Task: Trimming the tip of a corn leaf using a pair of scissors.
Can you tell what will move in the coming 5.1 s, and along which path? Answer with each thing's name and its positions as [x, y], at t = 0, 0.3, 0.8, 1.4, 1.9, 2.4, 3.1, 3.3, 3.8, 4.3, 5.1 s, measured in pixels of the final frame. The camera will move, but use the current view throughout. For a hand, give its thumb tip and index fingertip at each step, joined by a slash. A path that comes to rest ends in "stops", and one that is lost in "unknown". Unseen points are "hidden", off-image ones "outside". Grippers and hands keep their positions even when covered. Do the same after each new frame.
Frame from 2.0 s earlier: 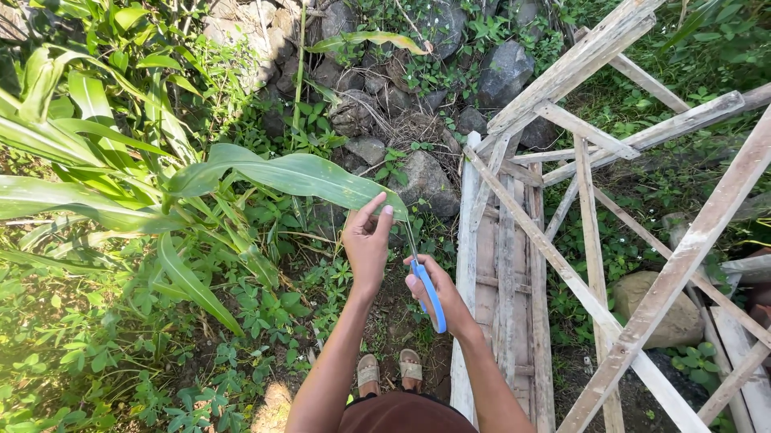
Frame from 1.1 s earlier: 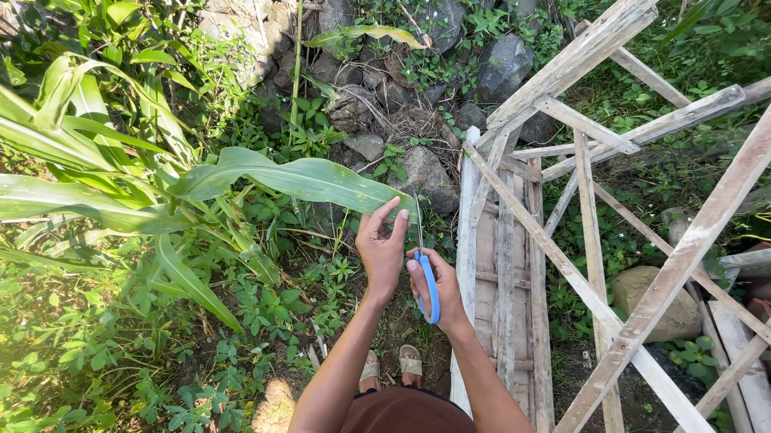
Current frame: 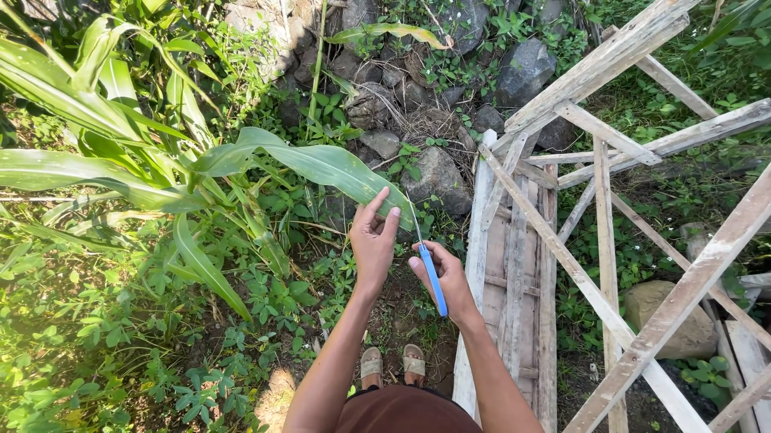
blue-handled scissors: [425, 255] [427, 254] [422, 263] [427, 259] [431, 259] [425, 260] [427, 256] [429, 255] [420, 271] [425, 263] [426, 258]
right hand: [411, 260]/[412, 250] [411, 260]/[412, 254] [409, 269]/[408, 259] [413, 263]/[412, 254] [417, 264]/[417, 256] [408, 267]/[411, 252] [411, 263]/[413, 254] [416, 262]/[417, 253] [408, 277]/[407, 266] [411, 267]/[409, 259] [410, 264]/[413, 252]

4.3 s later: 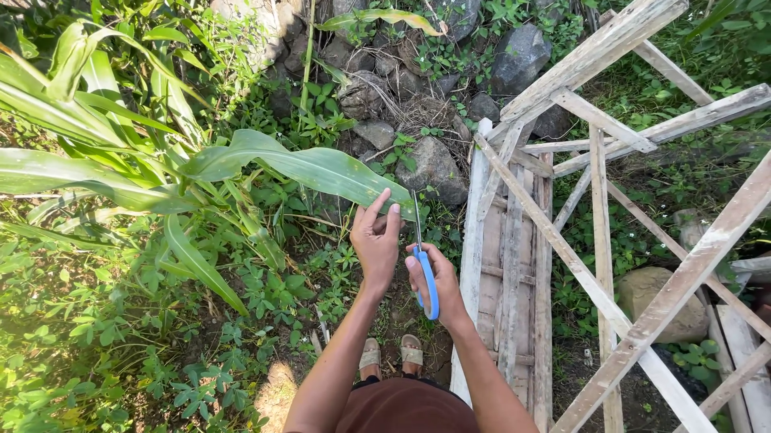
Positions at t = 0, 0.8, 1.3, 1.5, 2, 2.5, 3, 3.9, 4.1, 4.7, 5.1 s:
left hand: [396, 208]/[388, 188] [391, 210]/[379, 188] [391, 214]/[382, 191] [389, 213]/[381, 191] [390, 209]/[378, 186] [395, 212]/[383, 189] [393, 213]/[381, 189] [390, 224]/[380, 198] [384, 219]/[378, 199] [383, 220]/[379, 201] [372, 210]/[369, 190]

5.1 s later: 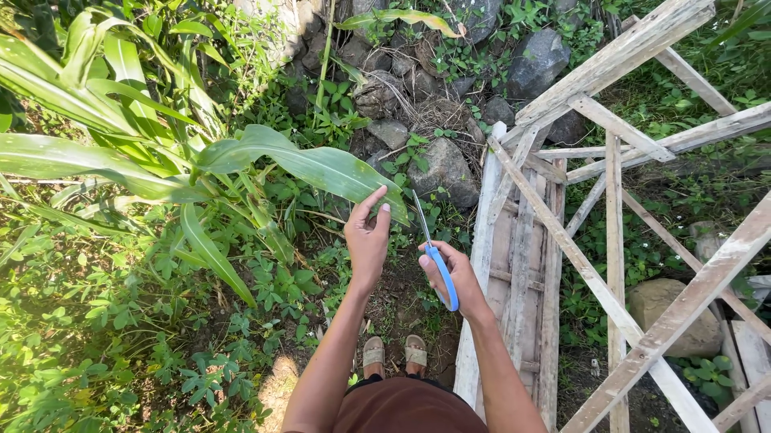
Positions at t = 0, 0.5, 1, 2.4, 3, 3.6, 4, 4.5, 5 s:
long green corn leaf: [311, 166] [318, 158] [318, 164] [320, 164] [314, 166] [324, 177] [324, 170] [323, 175] [324, 181]
left hand: [386, 206]/[384, 186] [406, 202]/[388, 173] [410, 208]/[393, 179] [401, 207]/[398, 185] [404, 203]/[389, 176] [416, 213]/[400, 187] [409, 211]/[398, 186] [410, 211]/[400, 188] [418, 214]/[405, 193]

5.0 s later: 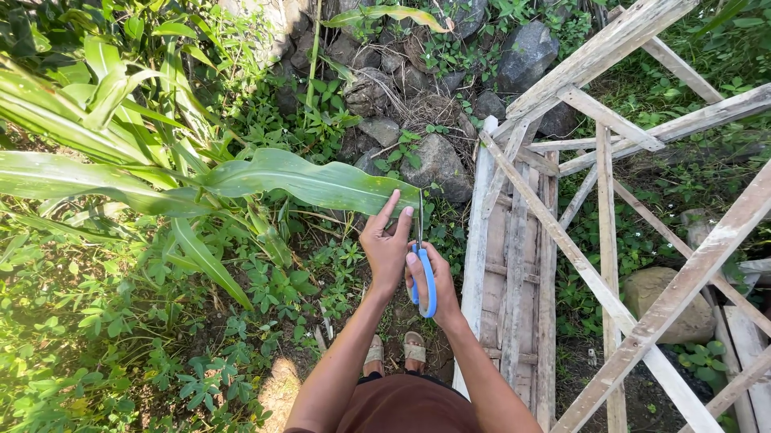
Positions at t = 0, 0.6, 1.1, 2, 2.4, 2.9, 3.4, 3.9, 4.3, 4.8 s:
left hand: [408, 212]/[396, 190] [396, 209]/[386, 188] [391, 211]/[385, 195] [383, 208]/[376, 187] [392, 212]/[384, 192] [395, 213]/[388, 193] [390, 213]/[382, 188] [396, 208]/[380, 184] stops

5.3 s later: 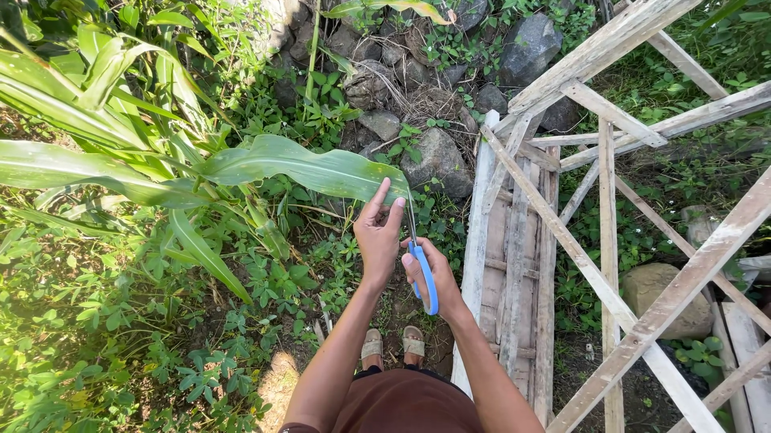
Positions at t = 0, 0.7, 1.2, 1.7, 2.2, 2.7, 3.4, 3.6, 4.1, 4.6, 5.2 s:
left hand: [402, 203]/[385, 178] [403, 208]/[386, 181] [388, 203]/[377, 182] [396, 212]/[386, 191] [396, 213]/[387, 191] [385, 205]/[378, 184] [387, 205]/[376, 182] [388, 205]/[379, 183] [393, 209]/[384, 188] [388, 210]/[380, 192] [393, 213]/[386, 194]

